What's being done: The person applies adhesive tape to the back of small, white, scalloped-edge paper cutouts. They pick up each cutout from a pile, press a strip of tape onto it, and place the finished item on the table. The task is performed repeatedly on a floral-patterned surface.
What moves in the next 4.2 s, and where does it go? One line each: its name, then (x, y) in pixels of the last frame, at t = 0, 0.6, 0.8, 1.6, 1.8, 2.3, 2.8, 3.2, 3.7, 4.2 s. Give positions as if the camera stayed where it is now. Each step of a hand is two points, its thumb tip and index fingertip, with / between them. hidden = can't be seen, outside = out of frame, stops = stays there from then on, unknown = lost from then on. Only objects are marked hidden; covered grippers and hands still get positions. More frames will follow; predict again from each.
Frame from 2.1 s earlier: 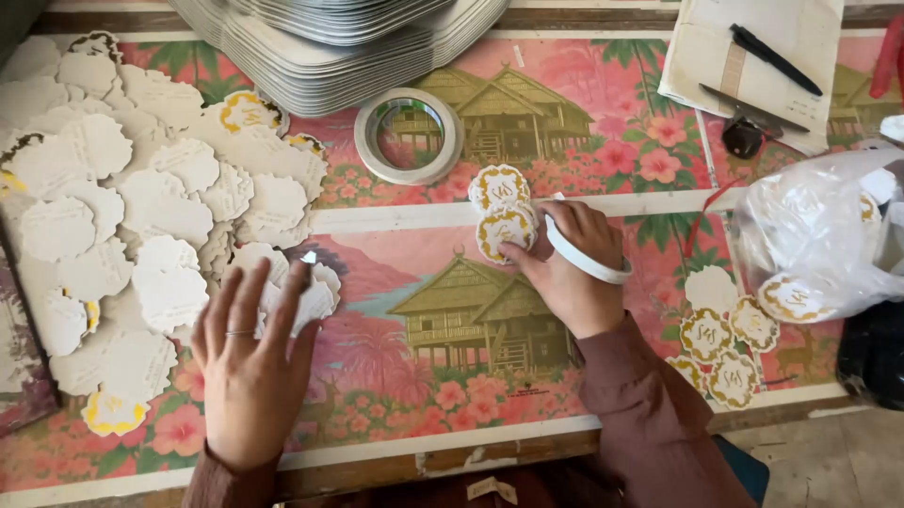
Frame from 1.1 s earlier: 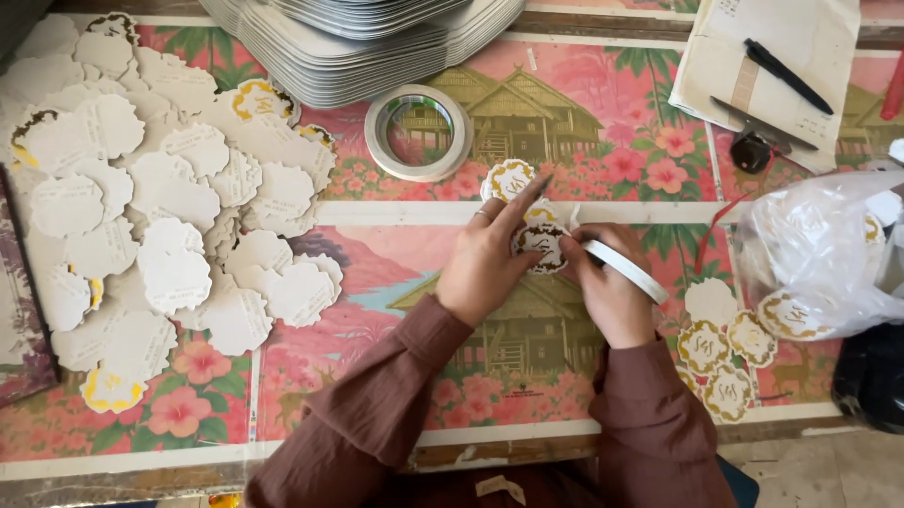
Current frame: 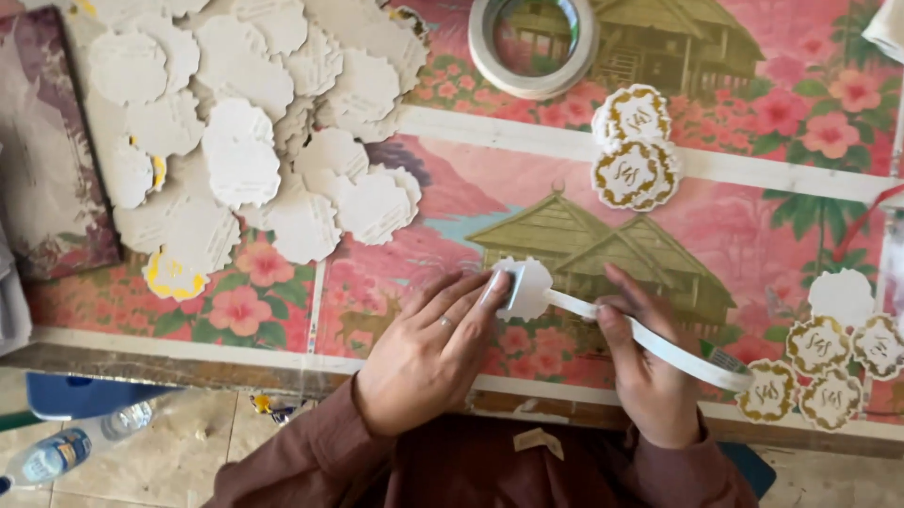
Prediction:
thin white tape roll: (688, 358) (637, 341) (677, 330) (727, 410) (737, 408) (735, 398) (732, 379) (664, 329) (634, 338) (621, 349)
small metal blade: (510, 286) (527, 315) (539, 305) (386, 193) (443, 122) (610, 76) (546, 295) (501, 271) (508, 277) (520, 297)
scalloped paper cutout: (523, 286) (521, 287) (520, 287) (380, 211) (367, 207) (332, 198) stops
scalloped paper cutout: (634, 174) (634, 174) (634, 174) (634, 174) (634, 174) (620, 174) (507, 296) (505, 283) (516, 291) (509, 291)
left hand: (482, 329)/(506, 282) (474, 339)/(515, 303) (501, 339)/(530, 298) (394, 244)/(383, 194) (406, 188)/(438, 127) (594, 186)/(604, 74) (507, 338)/(535, 289) (478, 314)/(488, 266) (480, 314)/(497, 271) (487, 326)/(509, 285)
right hand: (607, 315)/(611, 270) (551, 311)/(548, 267) (600, 311)/(622, 262) (673, 369)/(680, 335) (683, 360)/(690, 330) (673, 350)/(675, 321) (660, 332)/(659, 312) (577, 309)/(574, 277) (557, 316)/(553, 290) (533, 311)/(538, 294)

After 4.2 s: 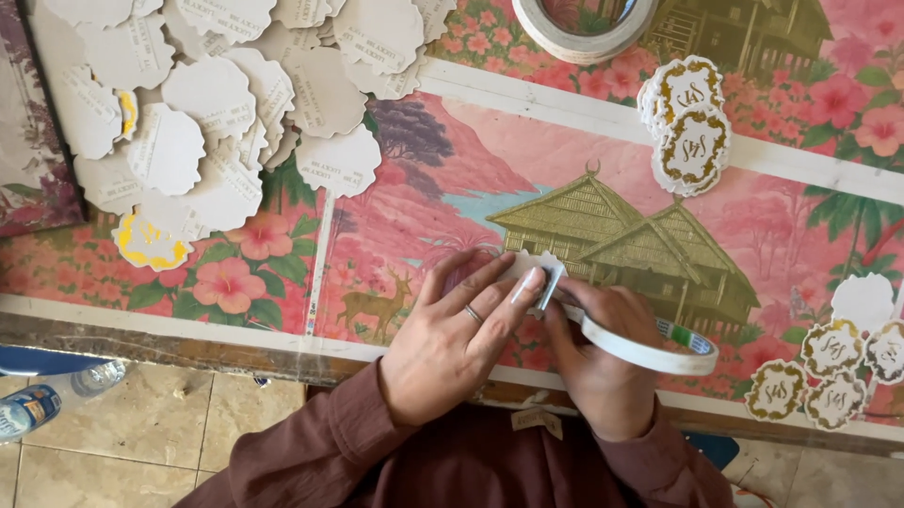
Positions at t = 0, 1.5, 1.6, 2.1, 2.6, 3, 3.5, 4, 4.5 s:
thin white tape roll: (648, 346) (778, 230) (789, 234) (760, 276) (818, 330) (737, 353) (729, 374) (757, 377) (685, 346)
small metal blade: (549, 286) (671, 175) (716, 160) (645, 122) (627, 291) (600, 262) (729, 259) (622, 213) (562, 306)
scalloped paper cutout: (534, 278) (420, 155) stops
scalloped paper cutout: (692, 150) (719, 143) (728, 146) (638, 227) (580, 271) (572, 280) (543, 264) (543, 264) (559, 272)
scalloped paper cutout: hidden hidden hidden (659, 216) (634, 221) stops
left hand: (510, 316)/(538, 273) (634, 228)/(676, 159) (665, 208)/(719, 147) (635, 212)/(647, 108) (562, 283)/(624, 270) (543, 300)/(588, 249) (637, 300)/(711, 250) (540, 266)/(612, 209) (506, 325)/(551, 293)
right hand: (553, 298)/(561, 281) (705, 171)/(766, 139) (720, 170)/(766, 151) (674, 233)/(673, 217) (757, 246)/(777, 222) (659, 305)/(657, 263) (661, 314)/(652, 299) (675, 325)/(689, 276) (591, 303)/(596, 253)

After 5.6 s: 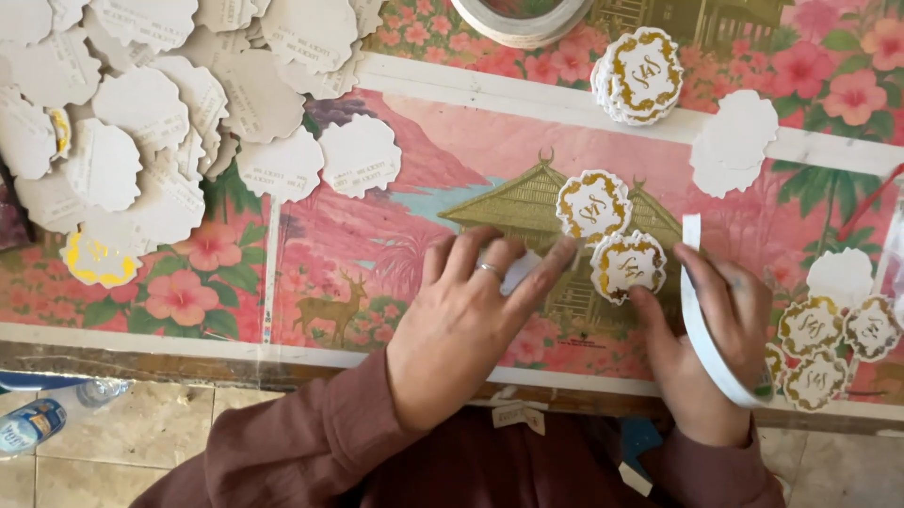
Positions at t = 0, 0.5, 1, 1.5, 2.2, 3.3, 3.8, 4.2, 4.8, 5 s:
thin white tape roll: (718, 346) (731, 334) (759, 368) (705, 386) (646, 375) (744, 409) (743, 339) (765, 335) (692, 380) (668, 378)
small metal blade: (575, 254) (574, 230) (428, 168) (539, 332) (514, 321) (557, 271) (583, 292) (436, 156) (470, 216) (579, 291)
scalloped paper cutout: (520, 271) (514, 293) (368, 190) (358, 191) (358, 191) (358, 191) (358, 191) (358, 191) hidden hidden
scalloped paper cutout: (627, 267) (634, 272) (643, 293) (474, 303) (483, 289) (517, 288) (522, 268) (470, 243) (338, 148) (338, 148)
scalloped paper cutout: hidden hidden (638, 272) (638, 272) (638, 272) (638, 272) (638, 272) (653, 279) (588, 303) (566, 316)
left hand: (521, 287)/(570, 229) (509, 281)/(574, 223) (385, 185)/(421, 154) (478, 336)/(523, 324) (469, 347)/(501, 311) (516, 331)/(553, 261) (538, 326)/(574, 286) (449, 228)/(419, 163) (482, 302)/(450, 212) (534, 315)/(562, 275)
right hand: (638, 284)/(680, 245) (645, 269)/(684, 271) (694, 297)/(705, 295) (635, 319)/(633, 292) (559, 322)/(561, 274) (684, 343)/(712, 325) (635, 289)/(695, 242) (689, 266)/(703, 273) (627, 319)/(643, 313) (603, 332)/(614, 309)

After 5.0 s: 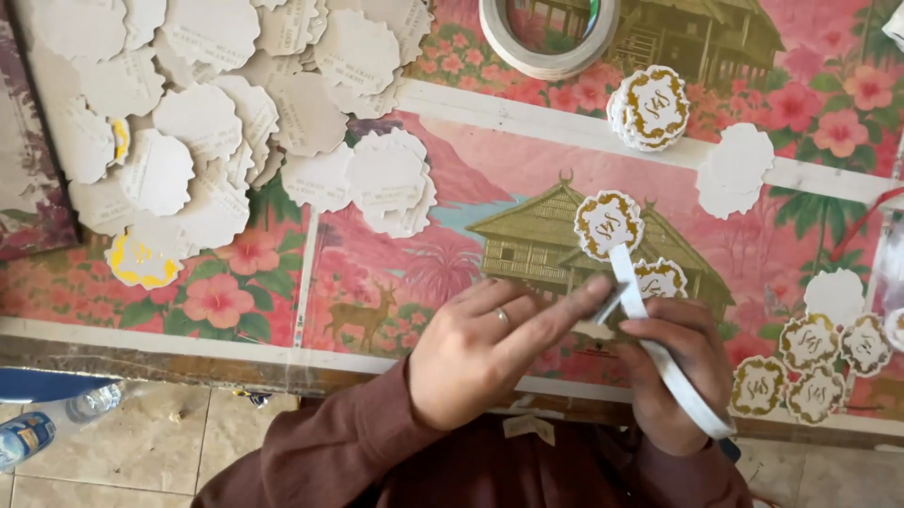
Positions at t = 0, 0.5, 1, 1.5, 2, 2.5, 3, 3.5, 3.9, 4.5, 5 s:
thin white tape roll: (686, 388) (709, 392) (647, 391) (689, 406) (741, 362) (733, 372) (724, 387) (649, 378) (666, 385) (727, 434) (731, 343)
small metal blade: (610, 302) (561, 319) (565, 349) (587, 314) (609, 279) (630, 246) (587, 339) (547, 290) (554, 313) (566, 316) (578, 260)
scalloped paper cutout: (593, 327) (538, 300) (535, 305) (537, 305) (465, 224) (439, 205) (439, 205) (439, 205) (439, 205) (439, 205) hidden
scalloped paper cutout: (655, 284) (655, 284) (655, 284) (655, 284) (651, 294) (633, 312) (538, 308) (548, 298) (538, 289) (537, 293) (461, 206)
left hand: (567, 325)/(596, 286) (514, 342)/(548, 311) (514, 353)/(551, 339) (556, 390)/(542, 328) (449, 253)/(467, 211) (595, 338)/(612, 244) (527, 339)/(579, 327) (517, 323)/(537, 284) (508, 344)/(547, 306) (571, 395)/(566, 309) (549, 295)/(577, 252)
right hand: (624, 345)/(633, 323) (628, 341)/(635, 298) (577, 339)/(571, 300) (605, 346)/(634, 317) (637, 316)/(695, 269) (647, 323)/(662, 328) (650, 323)/(662, 312) (573, 330)/(565, 302) (578, 325)/(602, 283) (678, 361)/(689, 346) (633, 309)/(666, 277)

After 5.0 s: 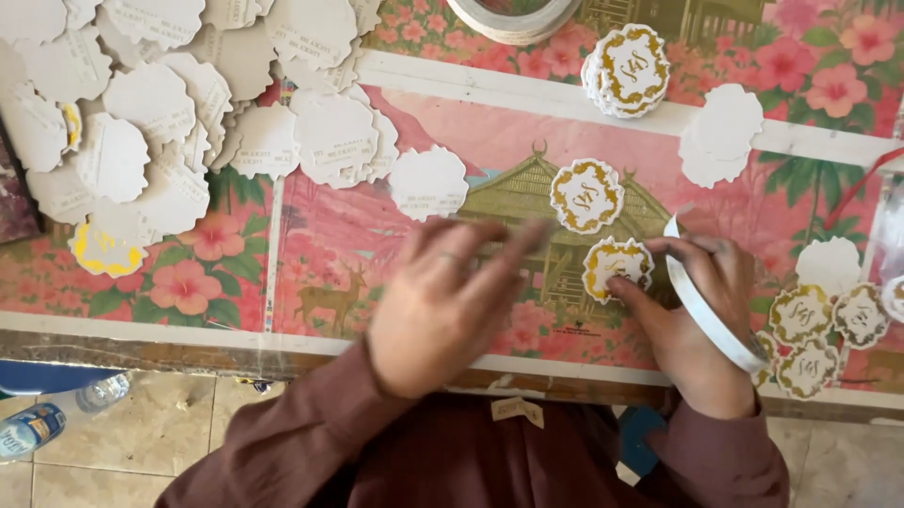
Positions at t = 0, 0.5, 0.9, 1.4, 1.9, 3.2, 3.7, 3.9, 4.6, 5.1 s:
thin white tape roll: (713, 316) (698, 338) (692, 345) (743, 356) (661, 381) (627, 373) (626, 449) (704, 373) (683, 372) (695, 364)
small metal blade: (545, 233) (598, 220) (568, 195) (585, 253) (513, 302) (514, 304) (512, 300) (543, 295) (659, 273) (652, 266)
scalloped paper cutout: (617, 270) (584, 295) (578, 284) (537, 283) (488, 282) (485, 284) (489, 281) (483, 270) (411, 205) (411, 205)
scalloped paper cutout: hidden hidden hidden (585, 282) (585, 282) (585, 282) (585, 282) (585, 282) (606, 303) (620, 316)
left hand: (520, 271)/(539, 224) (582, 308)/(585, 220) (551, 283)/(553, 197) (519, 267)/(559, 236) (461, 321)/(504, 288) (473, 322)/(509, 295) (509, 356)/(514, 297) (504, 340)/(506, 289) (619, 316)/(655, 265) (596, 340)/(648, 260)
right hand: (614, 284)/(647, 251) (627, 297)/(625, 282) (611, 287)/(628, 290) (712, 284)/(743, 256) (579, 330)/(578, 284) (539, 315)/(557, 272) (535, 414)/(530, 393) (628, 311)/(654, 284) (613, 315)/(646, 289) (595, 323)/(637, 296)

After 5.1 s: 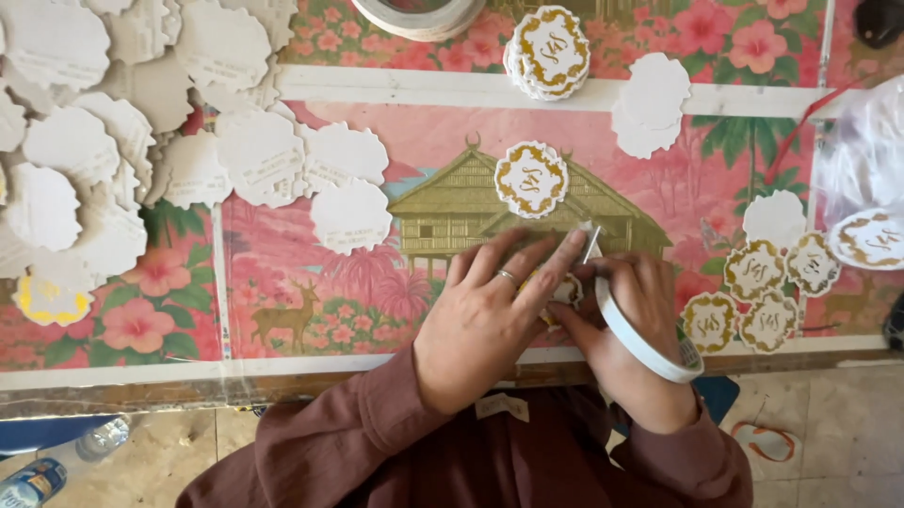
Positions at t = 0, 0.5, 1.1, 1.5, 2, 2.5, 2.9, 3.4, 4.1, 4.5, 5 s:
thin white tape roll: (647, 333) (682, 330) (649, 304) (637, 352) (582, 340) (637, 341) (676, 344) (675, 305) (709, 305) (774, 381) (617, 322)
small metal blade: (589, 243) (518, 206) (524, 323) (441, 289) (478, 315) (467, 309) (523, 277) (605, 230) (522, 274) (677, 164) (441, 286)
scalloped paper cutout: (562, 296) (514, 300) (467, 290) (438, 296) (432, 284) (446, 285) (453, 264) (354, 177) stops
scalloped paper cutout: hidden hidden (565, 221) (587, 210) (587, 210) (587, 210) (587, 210) (576, 274) (466, 275) (466, 279) (466, 285)
left hand: (550, 323)/(579, 238) (510, 286)/(501, 210) (477, 316)/(502, 304) (429, 323)/(430, 275) (441, 327)/(464, 307) (466, 347)/(466, 301) (506, 350)/(479, 282) (559, 271)/(593, 221) (471, 349)/(509, 259) (595, 194)/(680, 149) (387, 324)/(426, 274)
right hand: (549, 306)/(586, 274) (613, 289)/(611, 279) (564, 253)/(609, 215) (551, 325)/(563, 263) (505, 316)/(503, 259) (561, 317)/(576, 287) (606, 283)/(629, 275) (583, 277)/(606, 260) (639, 267)/(641, 243) (700, 320)/(707, 303) (531, 312)/(530, 266)

